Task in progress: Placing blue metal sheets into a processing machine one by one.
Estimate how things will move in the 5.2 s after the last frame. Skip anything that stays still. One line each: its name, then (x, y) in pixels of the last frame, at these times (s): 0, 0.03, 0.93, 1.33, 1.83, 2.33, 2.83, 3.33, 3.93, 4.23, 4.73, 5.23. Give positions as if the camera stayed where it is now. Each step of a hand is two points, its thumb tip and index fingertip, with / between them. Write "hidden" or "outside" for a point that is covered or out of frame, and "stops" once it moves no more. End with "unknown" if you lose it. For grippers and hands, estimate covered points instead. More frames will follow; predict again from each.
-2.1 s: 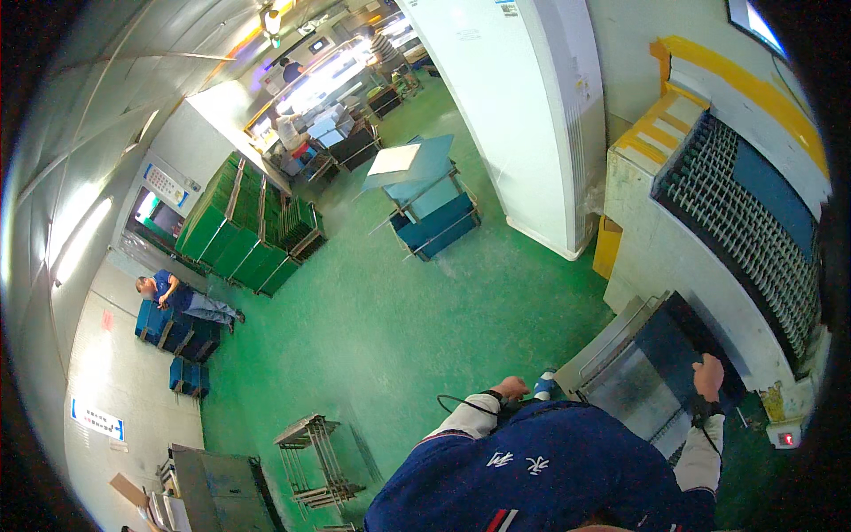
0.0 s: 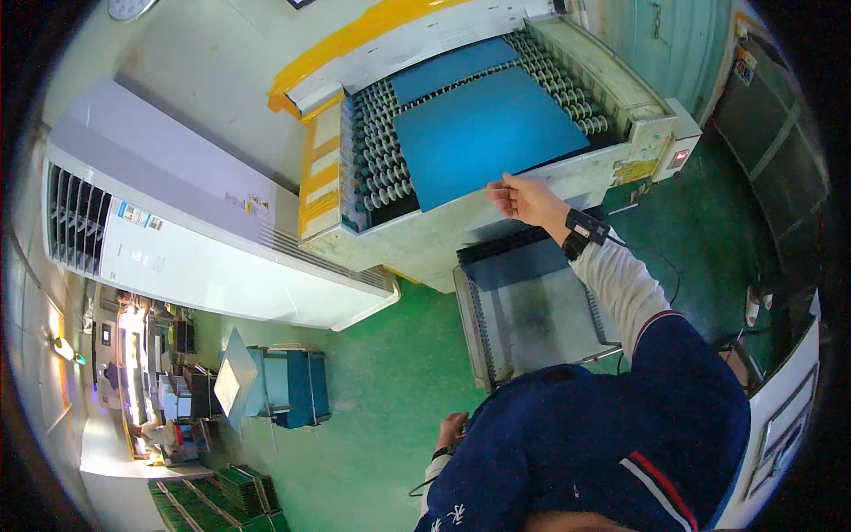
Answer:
blue metal sheet: (485, 133) (487, 132) (458, 118) stops
left hand: (465, 412)/(466, 419) (465, 411)/(466, 419) (468, 421)/(465, 420) (466, 416)/(468, 421) (475, 428)/(469, 418) (473, 416)/(475, 422) (477, 415)/(474, 422) (469, 419)/(472, 425) stops
right hand: (508, 175)/(495, 188) (507, 174)/(494, 186) (527, 256)/(525, 244) (527, 257)/(523, 246) (528, 256)/(526, 247) (529, 247)/(525, 238) (538, 242)/(536, 234) stops

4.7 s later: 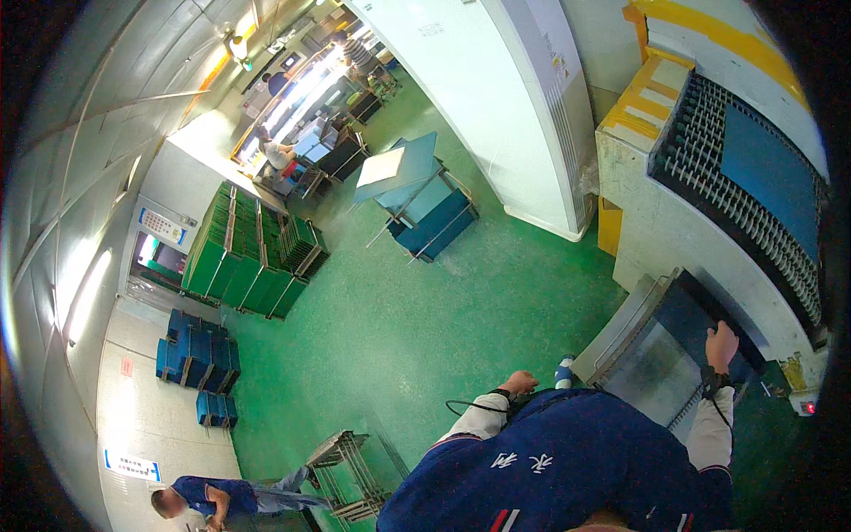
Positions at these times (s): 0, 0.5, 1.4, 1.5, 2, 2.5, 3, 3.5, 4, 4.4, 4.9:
blue metal sheet: (698, 322) (699, 321) (698, 321) (699, 320) (699, 320) (699, 321) (699, 321) (700, 322) (701, 323) (713, 322) (761, 270)
right hand: (712, 332)/(722, 324) (713, 333)/(723, 323) (712, 332)/(721, 325) (712, 331)/(721, 325) (712, 331)/(720, 328) (713, 332)/(722, 324) (712, 332)/(722, 324) (713, 331)/(721, 325) (718, 332)/(726, 323) (740, 320)/(749, 307) (800, 321)/(796, 320)

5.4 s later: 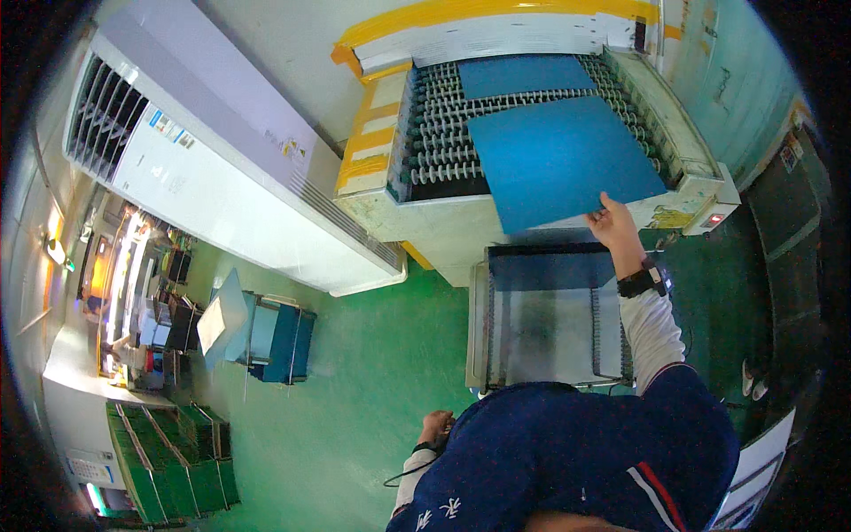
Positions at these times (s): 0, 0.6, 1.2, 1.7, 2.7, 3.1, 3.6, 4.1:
blue metal sheet: (561, 160) (561, 150) (557, 153) (543, 135) stops
right hand: (610, 195)/(604, 196) (581, 194)/(572, 206) (577, 189)/(568, 201) (563, 243)/(568, 244) (572, 268)/(572, 259) (574, 264)/(570, 255) (574, 260)/(573, 249) (575, 261)/(576, 247)

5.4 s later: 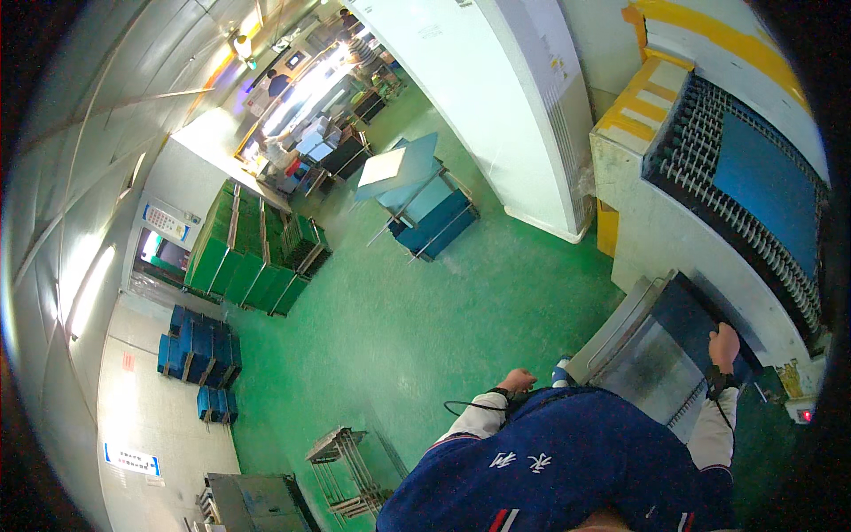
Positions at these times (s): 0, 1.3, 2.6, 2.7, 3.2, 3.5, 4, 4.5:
blue metal sheet: (698, 325) (698, 325) (726, 321) (736, 309) (754, 290) (761, 278) (760, 263) (766, 257)
right hand: (714, 335)/(722, 326) (714, 336)/(723, 327) (768, 332)/(779, 316) (775, 336)/(781, 326) (765, 351)/(760, 345) (761, 331)/(755, 329) (750, 315)/(744, 316) (754, 301)/(751, 301)

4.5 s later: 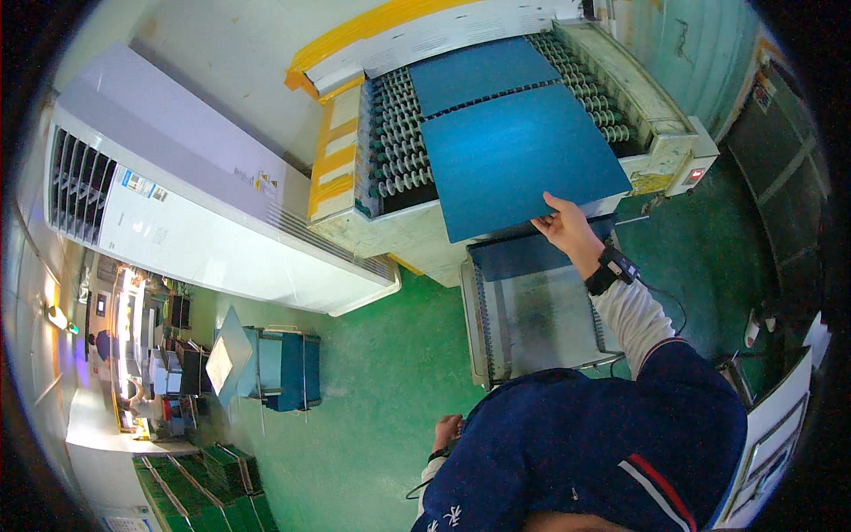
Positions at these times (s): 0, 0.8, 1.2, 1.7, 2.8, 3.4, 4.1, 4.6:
blue metal sheet: (520, 160) (523, 159) (517, 152) (513, 150) (500, 136) stops
right hand: (547, 195)/(545, 197) (544, 191)/(542, 194) (539, 186)/(538, 189) (536, 183)/(534, 189) (546, 267)/(542, 233) (547, 246)/(545, 232) (553, 234)/(547, 220) (552, 228)/(550, 222)

